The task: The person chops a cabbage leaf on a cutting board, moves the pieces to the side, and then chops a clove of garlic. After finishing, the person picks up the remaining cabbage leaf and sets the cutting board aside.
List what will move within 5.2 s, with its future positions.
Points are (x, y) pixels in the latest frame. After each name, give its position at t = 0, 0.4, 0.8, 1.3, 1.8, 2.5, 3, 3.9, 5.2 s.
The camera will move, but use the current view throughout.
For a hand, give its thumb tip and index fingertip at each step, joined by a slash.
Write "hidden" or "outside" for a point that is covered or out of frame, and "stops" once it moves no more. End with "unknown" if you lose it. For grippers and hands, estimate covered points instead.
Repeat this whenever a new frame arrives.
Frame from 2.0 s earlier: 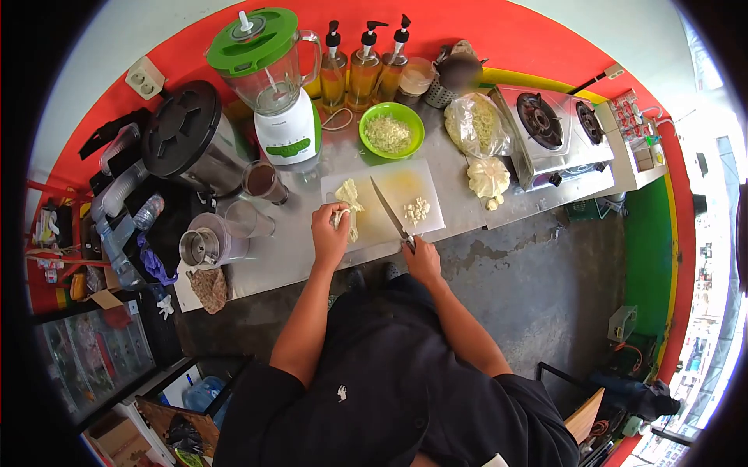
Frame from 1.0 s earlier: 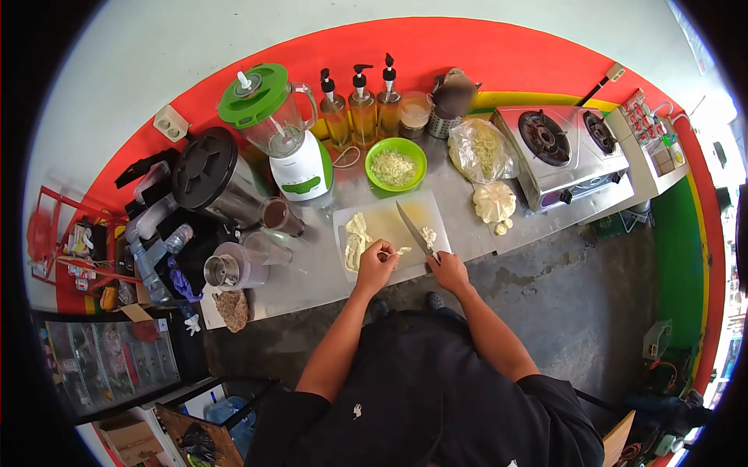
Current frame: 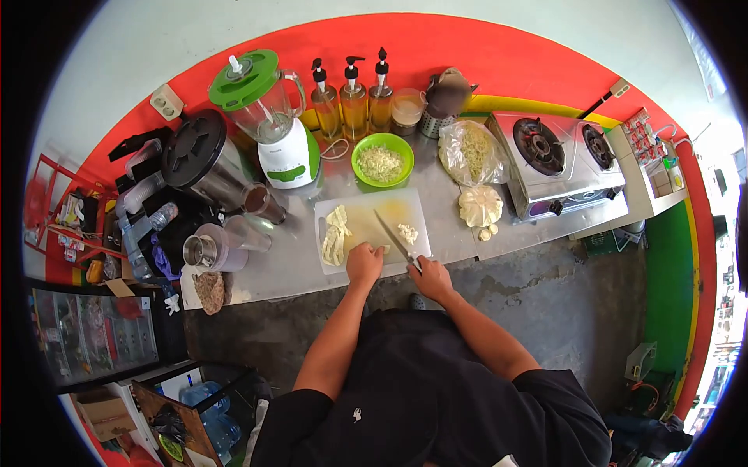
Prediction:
kitchen knife: (397, 241) (396, 229) (385, 236) (384, 238) (383, 237) stops
left hand: (383, 247)/(373, 253) (379, 244)/(364, 240) (384, 247)/(382, 241) (387, 250)/(386, 248) stops
right hand: (411, 263)/(421, 264) (405, 256)/(415, 256) (396, 263)/(406, 261) (404, 266)/(409, 264) (403, 266)/(406, 258) (401, 276)/(403, 254) (403, 273)/(405, 260) stops

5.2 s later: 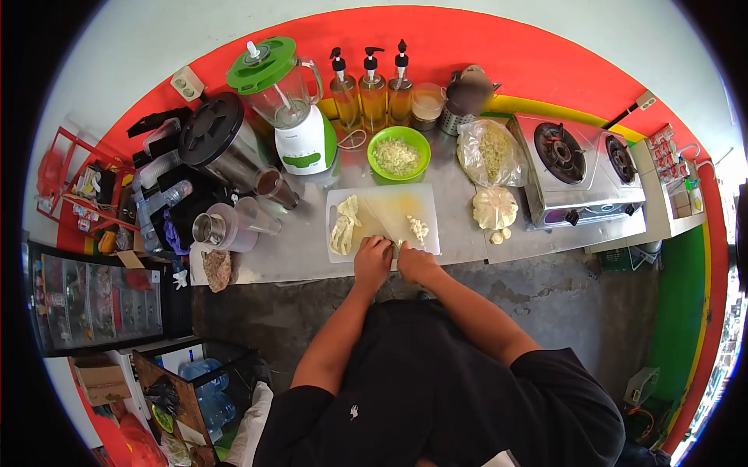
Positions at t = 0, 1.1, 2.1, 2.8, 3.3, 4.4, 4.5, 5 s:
thin cabbage strips: (395, 243) (394, 243) (391, 244) (389, 244) (383, 245) stops
left hand: (392, 247)/(390, 242) (390, 246)/(389, 244) (387, 247)/(386, 243) (385, 247)/(385, 242) (383, 245)/(380, 238) (376, 248)/(376, 242) stops

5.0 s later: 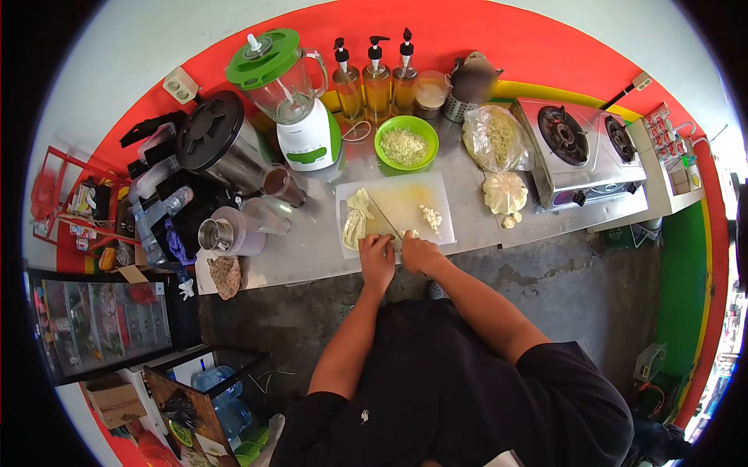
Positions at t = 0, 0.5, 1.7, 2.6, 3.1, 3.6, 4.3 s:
kitchen knife: (388, 221) (390, 226) (412, 220) (407, 227) (420, 214) (424, 231) (420, 224)
thin cabbage strips: (394, 238) (394, 237) hidden (391, 244) (408, 240) (417, 241) (393, 239)
left hand: (389, 241)/(391, 236) (389, 240)/(391, 233) (395, 253)/(396, 238) (381, 267)/(391, 244) (402, 252)/(411, 240) (412, 251)/(417, 248) (389, 240)/(389, 231)
right hand: (410, 253)/(413, 240) (410, 262)/(415, 244) (427, 250)/(435, 245) (422, 260)/(431, 252) (427, 248)/(436, 242) (432, 264)/(441, 260) (430, 255)/(438, 249)

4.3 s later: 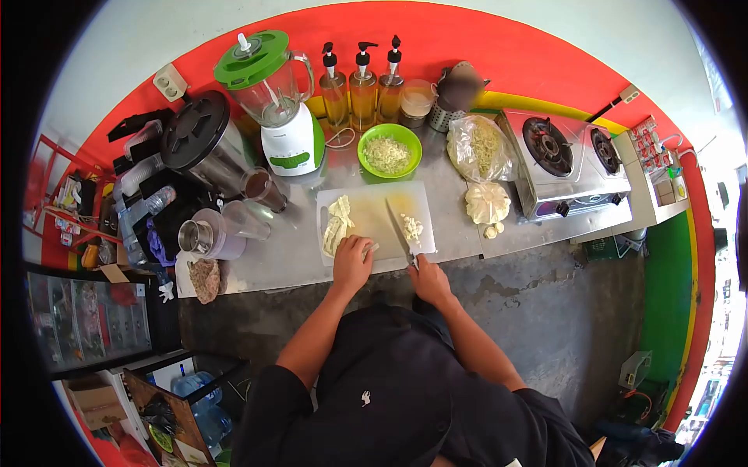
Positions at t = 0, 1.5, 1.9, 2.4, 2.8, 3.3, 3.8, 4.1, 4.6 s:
kitchen knife: (401, 232) (379, 236) (379, 237) (374, 228) stops
left hand: (369, 248)/(370, 239) (362, 262)/(368, 247) stops
right hand: (410, 264)/(419, 259) (395, 272)/(399, 259) (394, 275)/(398, 261) (391, 272)/(394, 255) (391, 270)/(394, 255) (387, 269)/(391, 252) stops

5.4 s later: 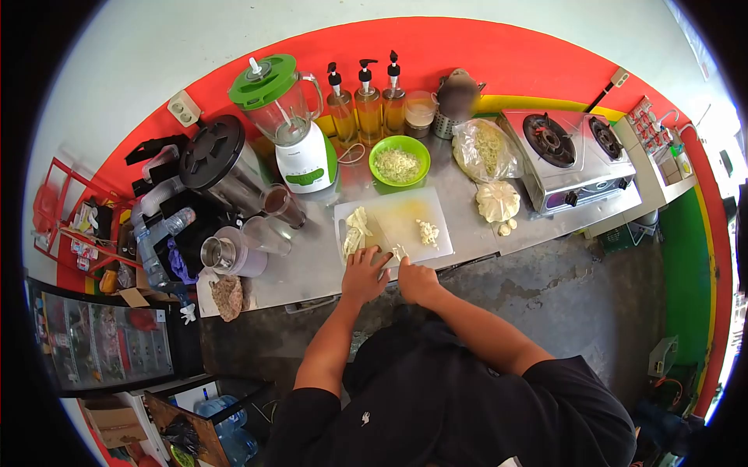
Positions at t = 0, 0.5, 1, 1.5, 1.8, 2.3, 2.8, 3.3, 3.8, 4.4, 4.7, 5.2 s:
kitchen knife: (390, 239) (406, 231) (388, 239) (384, 235) (383, 235) (383, 235) (382, 237) (378, 231) (382, 229) (410, 224) (408, 233) (417, 229)
left hand: (387, 268)/(390, 253) (387, 269)/(392, 252) (386, 268)/(387, 253) (385, 269)/(385, 253) (385, 269)/(385, 254) (385, 268)/(383, 251) (385, 266)/(383, 249) (385, 268)/(381, 251) (384, 268)/(377, 249) (382, 266)/(373, 255) (383, 268)/(376, 255) (361, 234)/(364, 220)
right hand: (406, 278)/(410, 265) (420, 269)/(424, 256) (407, 276)/(411, 265) (402, 271)/(406, 258) (397, 270)/(401, 258) (403, 271)/(405, 259) (398, 275)/(405, 260) (392, 267)/(399, 255) (391, 266)/(399, 256) (415, 266)/(424, 254) (417, 271)/(424, 257) (427, 266)/(433, 255)

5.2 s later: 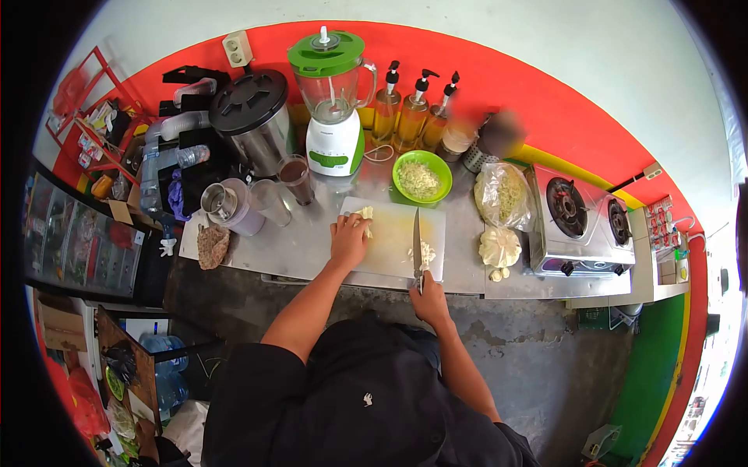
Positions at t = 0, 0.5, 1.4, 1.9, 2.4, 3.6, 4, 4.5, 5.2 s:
kitchen knife: (417, 248) (432, 251) (411, 255) (408, 255) (412, 252) (403, 245) stops
pale cabbage leaf: (363, 218) (365, 221) (356, 235) stops
left hand: (363, 233)/(370, 220) (368, 217)/(369, 210) (357, 230)/(355, 226) (393, 258)/(393, 246) (373, 259)/(377, 252) stops
right hand: (414, 284)/(424, 276) (430, 289)/(439, 278) (412, 291)/(420, 281) (408, 293)/(417, 283) (410, 290)/(420, 282) (406, 281)/(413, 276) (404, 284)/(415, 274) (403, 277)/(412, 266) (399, 282)/(408, 271)

